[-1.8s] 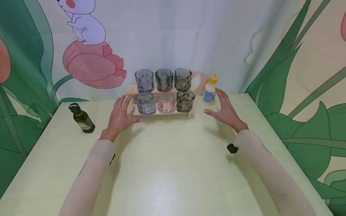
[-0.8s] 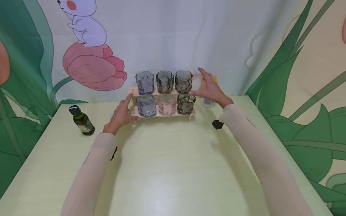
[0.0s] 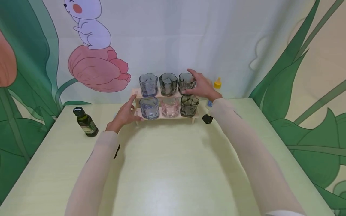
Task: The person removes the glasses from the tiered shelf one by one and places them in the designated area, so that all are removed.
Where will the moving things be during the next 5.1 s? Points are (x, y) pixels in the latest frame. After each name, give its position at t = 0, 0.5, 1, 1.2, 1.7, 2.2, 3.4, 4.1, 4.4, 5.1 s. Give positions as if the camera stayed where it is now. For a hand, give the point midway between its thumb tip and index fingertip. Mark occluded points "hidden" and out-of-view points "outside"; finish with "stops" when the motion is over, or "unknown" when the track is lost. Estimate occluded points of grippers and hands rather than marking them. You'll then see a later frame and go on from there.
smoky gray glass: (187, 83) (186, 84) (185, 84) (185, 83) (186, 81) (191, 78) (209, 94) (211, 107) (210, 112) (210, 119)
right hand: (185, 83) (182, 83) (181, 83) (181, 83) (181, 81) (186, 78) (202, 92) (205, 105) (203, 109) (203, 116)

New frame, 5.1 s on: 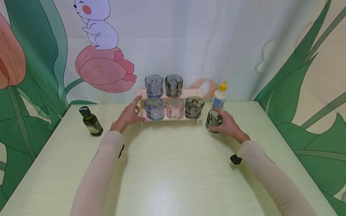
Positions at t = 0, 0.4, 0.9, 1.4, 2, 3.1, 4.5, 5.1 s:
right hand: (207, 118) (208, 119) (208, 118) (209, 106) (194, 87) (170, 83) stops

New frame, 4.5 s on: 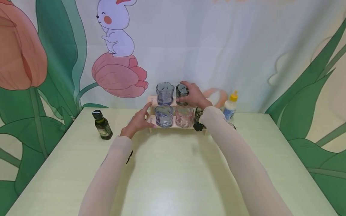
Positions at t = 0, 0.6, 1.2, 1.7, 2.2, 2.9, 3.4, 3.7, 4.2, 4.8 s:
smoky gray glass: (183, 94) (183, 94) (189, 92) (203, 91) (218, 97) (231, 104) (240, 111) (245, 116) (247, 124) (245, 132)
right hand: (178, 92) (179, 92) (185, 89) (197, 89) (211, 94) (224, 100) (232, 107) (236, 110) (238, 119) (235, 126)

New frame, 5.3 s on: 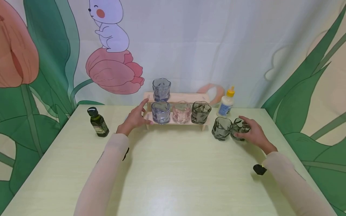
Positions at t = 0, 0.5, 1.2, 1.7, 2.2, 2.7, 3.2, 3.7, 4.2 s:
right hand: (232, 124) (232, 124) (234, 120) (227, 105) (208, 93) (191, 89) (178, 89) (172, 89) (165, 90)

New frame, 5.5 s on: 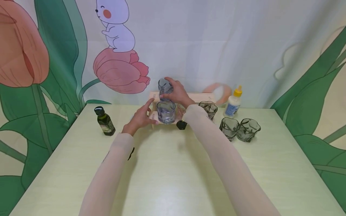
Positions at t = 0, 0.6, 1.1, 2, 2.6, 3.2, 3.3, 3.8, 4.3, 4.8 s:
pale blue glass: (166, 89) (166, 89) (168, 89) (181, 85) (196, 86) (210, 90) (213, 90) (227, 94) (240, 97) (253, 103)
right hand: (163, 89) (164, 88) (166, 87) (178, 83) (192, 85) (206, 88) (209, 88) (222, 91) (234, 93) (247, 98)

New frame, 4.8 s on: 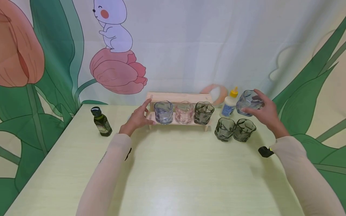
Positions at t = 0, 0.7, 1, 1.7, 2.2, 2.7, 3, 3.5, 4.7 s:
pale blue glass: (249, 103) (262, 111) (265, 115) (265, 126) (263, 129) stops
right hand: (243, 99) (255, 106) (258, 110) (256, 120) (254, 124) (254, 125) (253, 125) (254, 125) (252, 112)

